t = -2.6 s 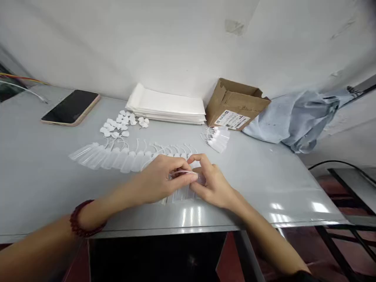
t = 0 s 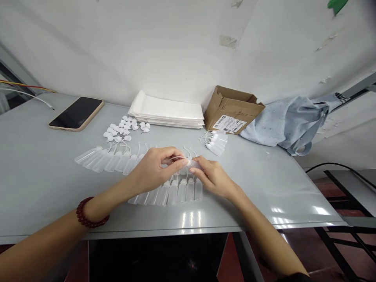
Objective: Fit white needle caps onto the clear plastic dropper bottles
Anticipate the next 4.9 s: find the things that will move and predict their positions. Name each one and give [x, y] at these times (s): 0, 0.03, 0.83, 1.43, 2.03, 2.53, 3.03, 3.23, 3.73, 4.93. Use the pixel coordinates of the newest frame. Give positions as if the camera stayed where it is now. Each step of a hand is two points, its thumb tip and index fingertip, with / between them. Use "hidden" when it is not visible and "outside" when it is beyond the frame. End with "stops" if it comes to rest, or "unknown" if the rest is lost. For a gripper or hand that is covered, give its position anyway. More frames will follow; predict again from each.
clear dropper bottle with white cap: [194, 164] [194, 163] [223, 143] stops
clear plastic dropper bottle: [199, 190] [199, 190] [199, 190] [199, 190] [200, 190] [200, 189] [200, 186] [201, 186] [204, 179] [196, 168]
white needle cap: hidden hidden hidden hidden hidden [130, 136] [135, 132] [135, 132] [139, 133] [184, 163]
left hand: [188, 160]/[186, 165] [187, 158]/[186, 163] [132, 137]/[131, 135] [128, 137]/[130, 136] [122, 135]/[121, 134] [130, 137]/[129, 136] [136, 133]/[134, 132] [137, 134]/[134, 131] [140, 134]/[137, 133] [188, 165]/[188, 168]
right hand: [192, 168]/[193, 169] [193, 167]/[195, 169] [222, 146]/[225, 141] [204, 182]/[205, 172] [198, 201]/[196, 180] [199, 203]/[198, 184] [197, 196]/[206, 184] [196, 198]/[207, 187] [202, 188]/[205, 176] [193, 173]/[189, 164]

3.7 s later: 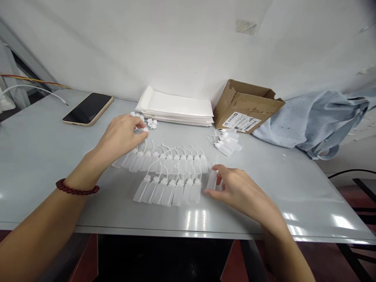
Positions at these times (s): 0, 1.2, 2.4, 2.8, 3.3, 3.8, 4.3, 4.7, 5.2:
clear plastic dropper bottle: [212, 180] [204, 169] [204, 173] [202, 172] [205, 170] [204, 172] [204, 172] [203, 170] [206, 175]
white needle cap: [146, 129] [191, 163] [195, 169] [194, 168] [197, 166] [197, 169] [195, 167] [196, 165] [197, 170]
left hand: [147, 131]/[144, 130] [196, 165]/[195, 168] [199, 167]/[192, 177] [195, 171]/[195, 173] [197, 173]/[201, 165] [199, 170]/[195, 182] [199, 168]/[194, 180] [197, 172]/[194, 178] [198, 171]/[198, 173]
right hand: [209, 189]/[213, 177] [200, 173]/[196, 164] [199, 176]/[198, 172] [197, 175]/[196, 171] [200, 172]/[196, 167] [199, 175]/[195, 172] [198, 176]/[195, 170] [199, 175]/[195, 168] [198, 178]/[200, 163]

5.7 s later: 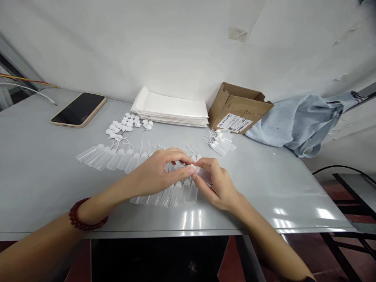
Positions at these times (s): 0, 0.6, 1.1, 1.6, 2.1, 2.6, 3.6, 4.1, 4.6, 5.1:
clear plastic dropper bottle: [202, 174] [202, 174] [200, 176] [201, 176] [200, 176] [201, 176] [199, 168] [196, 169] [196, 170] [230, 136]
white needle cap: [194, 168] [194, 170] [193, 171] [193, 173] [194, 171] [192, 172] [191, 163] [192, 166] [193, 165] [225, 131]
left hand: [196, 168]/[197, 168] [196, 168]/[191, 176] [195, 174]/[193, 174] [196, 173]/[196, 175] [197, 170]/[194, 173] [196, 171]/[192, 177] [190, 160]/[188, 172] [193, 166]/[192, 171] [195, 168]/[195, 167] [137, 120]/[138, 120]
right hand: [196, 176]/[196, 167] [194, 177]/[194, 168] [195, 178]/[195, 169] [192, 179]/[194, 170] [193, 178]/[196, 170] [191, 179]/[194, 170] [195, 173]/[193, 168] [197, 169]/[200, 183] [201, 165]/[206, 185] [226, 138]/[227, 139]

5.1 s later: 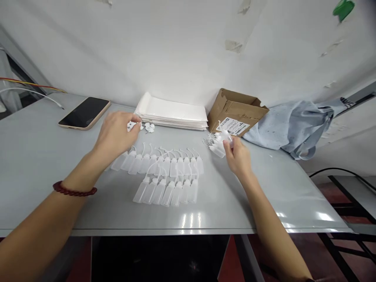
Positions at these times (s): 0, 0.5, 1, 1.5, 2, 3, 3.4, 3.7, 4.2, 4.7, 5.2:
clear plastic dropper bottle: [193, 191] [193, 191] [193, 191] [193, 191] [194, 192] [200, 164] [198, 167] [200, 168] stops
white needle cap: hidden hidden hidden [127, 131] [127, 134] [190, 157] [191, 158] [193, 162] [191, 165] stops
left hand: [140, 123]/[140, 123] [130, 133]/[130, 130] [131, 135]/[131, 130] [129, 135]/[129, 131] [129, 137]/[129, 133] [193, 157]/[191, 153] [193, 159]/[191, 154] [195, 163]/[193, 159] [194, 164]/[194, 164] [194, 161]/[194, 161] [194, 166]/[191, 174]
right hand: [225, 140]/[225, 142] [225, 139]/[224, 137] [223, 144]/[220, 147] [189, 191]/[192, 182] [187, 215]/[194, 186] [195, 170]/[191, 158] [192, 173]/[193, 159] [193, 171]/[195, 160] [193, 172]/[192, 164] stops

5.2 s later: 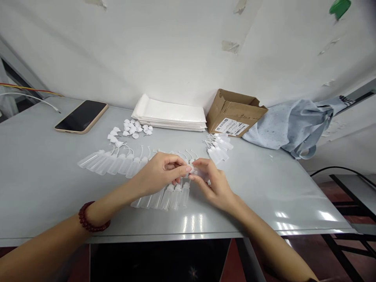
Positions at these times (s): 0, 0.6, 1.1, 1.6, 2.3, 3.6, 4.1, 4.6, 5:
clear plastic dropper bottle: [198, 172] [199, 172] [198, 178] [199, 176] [197, 173] [218, 148] hidden hidden hidden
white needle cap: [191, 168] [192, 168] [192, 174] [192, 174] [191, 172] [212, 144] hidden hidden hidden
white needle cap: hidden hidden hidden hidden hidden hidden hidden [138, 136] [149, 137]
left hand: [192, 169]/[190, 177] [192, 169]/[185, 181] [194, 177]/[195, 188] [192, 175]/[192, 185] [191, 171]/[187, 180] [140, 136]/[141, 134] [134, 136]/[137, 133] [140, 137]/[140, 137] [150, 138]/[151, 136]
right hand: [192, 176]/[193, 166] [192, 175]/[194, 165] [194, 176]/[195, 165] [194, 179]/[192, 168] [195, 172]/[192, 182] [216, 148]/[215, 141] [201, 163]/[199, 159] [196, 180]/[195, 159] [196, 176]/[197, 160]

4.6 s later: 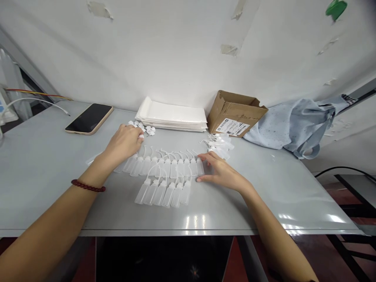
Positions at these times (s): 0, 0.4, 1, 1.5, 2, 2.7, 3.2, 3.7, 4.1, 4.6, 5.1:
clear plastic dropper bottle: [200, 167] [200, 165] [206, 158] [198, 167] [197, 168] [197, 174] [195, 175] [204, 170] [202, 174] [202, 174] [197, 174]
white needle cap: [142, 136] [152, 137] [178, 153] [188, 163] [188, 166] [188, 174] [188, 175] [196, 165] [193, 169] [192, 170] [188, 171]
left hand: [143, 137]/[144, 137] [153, 138]/[154, 137] [180, 156]/[179, 154] [190, 165]/[191, 163] [191, 167]/[191, 167] [189, 176]/[196, 175] [187, 175]/[195, 177] [184, 162]/[186, 159] [193, 173]/[190, 174] stops
right hand: [197, 179]/[196, 159] [197, 175]/[198, 159] [202, 161]/[199, 152] [196, 171]/[192, 162] [195, 171]/[192, 164] [192, 173]/[191, 174] [190, 174]/[189, 179] [197, 171]/[196, 165] [197, 175]/[193, 166] [192, 177]/[190, 169] [190, 177]/[189, 167]

